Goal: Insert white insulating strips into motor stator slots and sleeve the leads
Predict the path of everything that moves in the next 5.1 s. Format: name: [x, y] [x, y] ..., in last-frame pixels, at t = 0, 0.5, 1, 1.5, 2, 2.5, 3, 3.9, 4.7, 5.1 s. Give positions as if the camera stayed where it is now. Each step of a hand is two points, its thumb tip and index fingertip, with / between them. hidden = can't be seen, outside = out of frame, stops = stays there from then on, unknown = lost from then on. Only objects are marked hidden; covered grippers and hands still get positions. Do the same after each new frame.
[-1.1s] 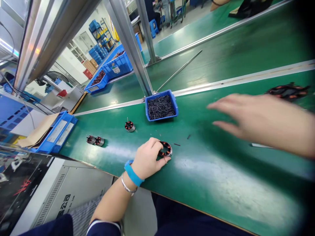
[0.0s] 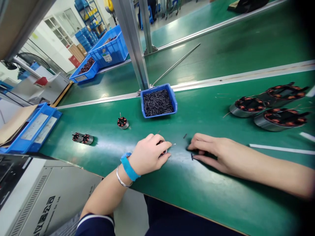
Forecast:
motor stator with copper windings: [162, 147] [162, 148] [162, 148] [162, 149] [162, 150] [162, 151] [163, 149] [156, 148] [163, 147] [225, 104]
motor stator with copper windings: [123, 123] [123, 123] [123, 123] [123, 123] [123, 123] [123, 123] [123, 123] [123, 123] [121, 123] [129, 125]
left hand: [170, 154]/[172, 147] [170, 153]/[172, 146] [170, 154]/[172, 145] [170, 153]/[172, 146] [170, 154]/[172, 147] [172, 154]/[173, 148] [170, 151]/[170, 144] [167, 160]/[162, 138] [128, 123]/[122, 115] [134, 127]/[133, 120]
right hand: [193, 153]/[189, 155] [185, 151]/[192, 157] [176, 145]/[177, 147] [176, 145]/[176, 146] [174, 145]/[173, 149] [177, 144]/[174, 148] [173, 143]/[168, 143] [161, 144]/[164, 152] [171, 151]/[168, 150] [225, 111]/[225, 105]

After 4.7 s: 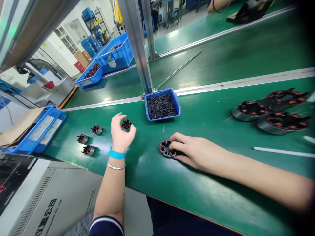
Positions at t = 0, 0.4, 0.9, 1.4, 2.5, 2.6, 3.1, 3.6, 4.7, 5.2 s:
motor stator with copper windings: [168, 149] [229, 108] [227, 100] stops
motor stator with copper windings: [126, 125] [133, 127] [161, 147] [165, 151] [165, 152] [165, 152] [167, 151] [165, 148] [165, 148] hidden
left hand: [133, 126]/[128, 117] [139, 129]/[137, 123] [166, 154]/[170, 138] [166, 156]/[175, 146] [168, 157]/[176, 147] [168, 158]/[176, 147] [169, 157]/[174, 147] [169, 151]/[172, 135] [169, 160]/[165, 147] [108, 143]/[89, 135]
right hand: [176, 153]/[173, 152] [228, 115]/[229, 109] [187, 141]/[192, 146] [178, 143]/[178, 147] [178, 144]/[175, 146] [178, 144]/[174, 147] [176, 142]/[175, 147] [170, 144]/[156, 138] unknown

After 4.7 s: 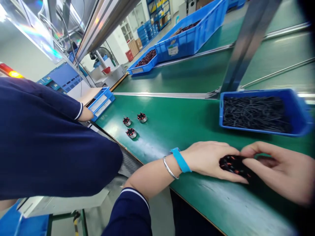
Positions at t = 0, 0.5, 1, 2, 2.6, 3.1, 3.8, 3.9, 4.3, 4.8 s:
motor stator with copper windings: [236, 167] hidden hidden outside stops
motor stator with copper windings: [142, 117] [142, 117] [143, 116] [254, 173] hidden hidden hidden hidden hidden hidden
left hand: [243, 186]/[242, 166] [152, 132]/[136, 118] [151, 121]/[147, 112] [265, 190]/[270, 163] [294, 183]/[289, 184] [298, 180]/[287, 184] [300, 181]/[289, 184] [300, 181]/[291, 184] [301, 180]/[292, 184] [312, 184]/[297, 186]

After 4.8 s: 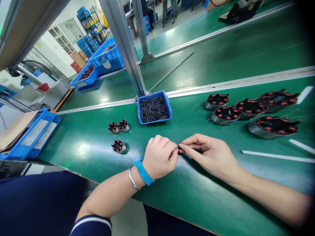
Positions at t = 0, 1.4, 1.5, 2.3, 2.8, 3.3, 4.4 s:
motor stator with copper windings: hidden [162, 152] [161, 154] [170, 158] stops
motor stator with copper windings: [123, 126] [123, 126] [123, 126] [123, 126] [152, 139] [161, 143] [162, 144]
left hand: [177, 149]/[176, 152] [172, 169]/[165, 138] [168, 168]/[163, 144] [129, 128]/[126, 123] [154, 145]/[157, 133] [161, 149]/[171, 138] [169, 141]/[173, 143]
right hand: [179, 146]/[181, 147] [172, 147]/[168, 145] [171, 147]/[169, 149] [185, 153]/[179, 146] [185, 147]/[191, 149] [175, 129]/[174, 129] [174, 139]/[174, 139]

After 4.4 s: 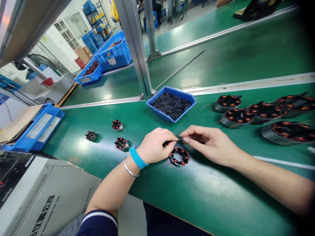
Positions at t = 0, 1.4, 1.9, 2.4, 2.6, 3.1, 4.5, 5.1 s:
motor stator with copper windings: [179, 157] [179, 157] [179, 157] [179, 157] [179, 157] [179, 157] [179, 157] [182, 166]
left hand: [175, 142]/[179, 144] [180, 154]/[179, 140] [180, 147]/[178, 135] [170, 150]/[171, 135] [171, 150]/[173, 136] [171, 152]/[175, 137] [171, 155]/[177, 140] [180, 179]/[181, 134]
right hand: [181, 140]/[180, 140] [180, 137]/[181, 142] [180, 139]/[170, 137] [176, 138]/[177, 141] [179, 142]/[180, 142] [182, 143]/[178, 143] [176, 148]/[182, 154] [182, 139]/[181, 140]

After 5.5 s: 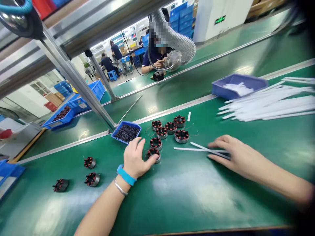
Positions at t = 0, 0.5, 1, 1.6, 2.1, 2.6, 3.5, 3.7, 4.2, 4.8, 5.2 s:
motor stator with copper windings: [153, 155] [154, 155] [151, 160] [157, 166] [161, 170] [170, 177] [157, 174] [159, 176] [170, 176] [169, 179] [173, 183]
long white insulating strip: [202, 150] [194, 160] [176, 158] [180, 153] [180, 163] [177, 169] [177, 164] [170, 169] [157, 173] [155, 175] [179, 173]
long white insulating strip: [217, 153] [205, 161] [198, 151] [198, 163] [195, 179] [179, 164] [204, 181] hidden hidden hidden hidden
left hand: [155, 153]/[145, 139] [130, 150]/[126, 143] [150, 159]/[147, 154] [163, 170]/[158, 161] [155, 174]/[161, 160] [164, 174]/[165, 169] [163, 177]/[158, 167] [164, 178]/[162, 169] [166, 176]/[167, 167] [165, 179]/[165, 176] [166, 181]/[171, 174]
right hand: [208, 151]/[208, 147] [199, 159]/[196, 159] [180, 158]/[183, 163] [174, 155]/[180, 159] [167, 165]/[174, 169] [170, 172]/[174, 175] [181, 157]/[175, 162] [168, 168]/[165, 176] [166, 173]/[172, 174] [163, 174]/[170, 180] [168, 174]/[181, 179]

